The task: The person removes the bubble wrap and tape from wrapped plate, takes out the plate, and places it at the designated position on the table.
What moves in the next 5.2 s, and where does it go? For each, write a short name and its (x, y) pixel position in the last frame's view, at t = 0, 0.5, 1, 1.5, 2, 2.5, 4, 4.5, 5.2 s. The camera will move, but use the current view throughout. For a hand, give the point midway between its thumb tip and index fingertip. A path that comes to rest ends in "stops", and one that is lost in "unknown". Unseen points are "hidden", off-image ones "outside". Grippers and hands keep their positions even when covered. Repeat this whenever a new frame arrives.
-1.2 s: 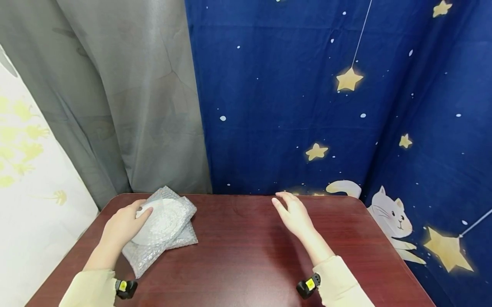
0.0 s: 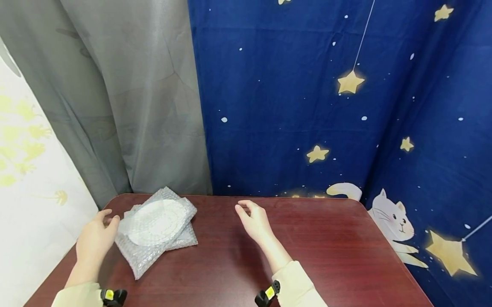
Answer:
left hand: (106, 214) (100, 218) (99, 223) (99, 227) (104, 231) (109, 234) (119, 233) (121, 235) (123, 232)
right hand: (232, 205) (216, 209) (203, 214) (195, 219) (187, 223) (182, 226) (178, 226) (180, 225) (185, 223)

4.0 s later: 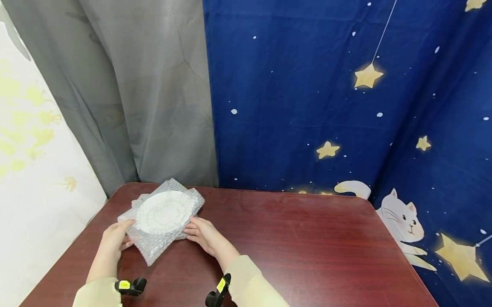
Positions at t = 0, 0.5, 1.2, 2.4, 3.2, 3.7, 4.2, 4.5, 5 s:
white plate with blue rim: (165, 211) (165, 212) (170, 209) (197, 208) (225, 210) (243, 214) (254, 220) (256, 223) (260, 226)
bubble wrap sheet: (163, 217) (164, 218) (168, 216) (195, 217) (224, 219) (242, 223) (253, 230) (255, 232) (259, 236)
left hand: (125, 223) (128, 225) (130, 222) (159, 218) (188, 218) (209, 221) (220, 223) (224, 227) (229, 233)
right hand: (184, 219) (186, 217) (191, 216) (219, 218) (247, 222) (263, 223) (274, 231) (276, 233) (280, 233)

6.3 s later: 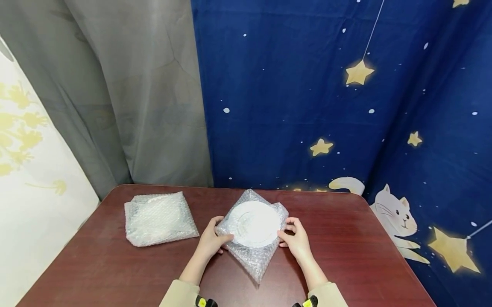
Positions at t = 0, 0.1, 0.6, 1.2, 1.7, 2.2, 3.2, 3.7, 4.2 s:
right hand: (277, 227) (275, 229) (268, 236) (265, 243) (264, 243) (263, 245) (263, 243) (262, 246) (263, 250)

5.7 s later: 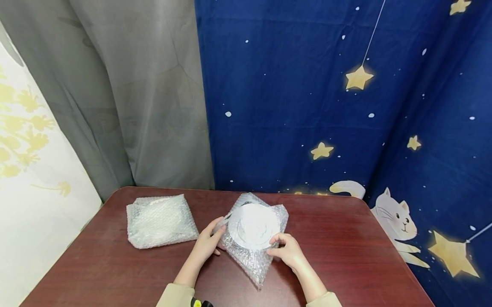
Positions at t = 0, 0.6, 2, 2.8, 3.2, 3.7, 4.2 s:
bubble wrap sheet: (254, 235) (249, 231) (245, 230) (247, 228) (248, 229) (252, 230) (253, 232)
left hand: (220, 223) (211, 225) (198, 210) (198, 218) (196, 219) (194, 223) (195, 230)
right hand: (264, 250) (259, 248) (259, 241) (275, 228) (284, 228) (292, 232) (296, 237)

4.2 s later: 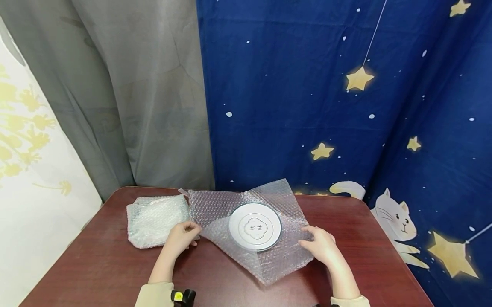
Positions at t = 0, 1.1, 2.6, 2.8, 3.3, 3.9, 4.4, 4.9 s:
left hand: (196, 230) (193, 231) (191, 234) (192, 236) (194, 241) (199, 245) (205, 249) (207, 255)
right hand: (297, 237) (296, 251) (298, 254) (298, 255) (298, 255) (299, 256) (299, 257) (294, 250)

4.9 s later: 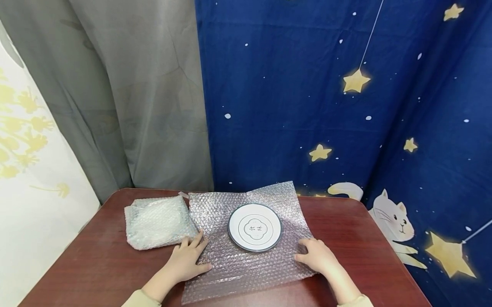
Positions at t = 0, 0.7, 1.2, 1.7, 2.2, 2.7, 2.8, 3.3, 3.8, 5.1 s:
white plate with blue rim: (255, 227) (255, 227) (255, 227) (255, 228) (256, 228) (258, 228) (259, 228) (261, 227) (264, 222) (276, 214)
right hand: (292, 251) (283, 229) (276, 232) (274, 233) (274, 237) (277, 239) (277, 239) (279, 239) (281, 237) (293, 231)

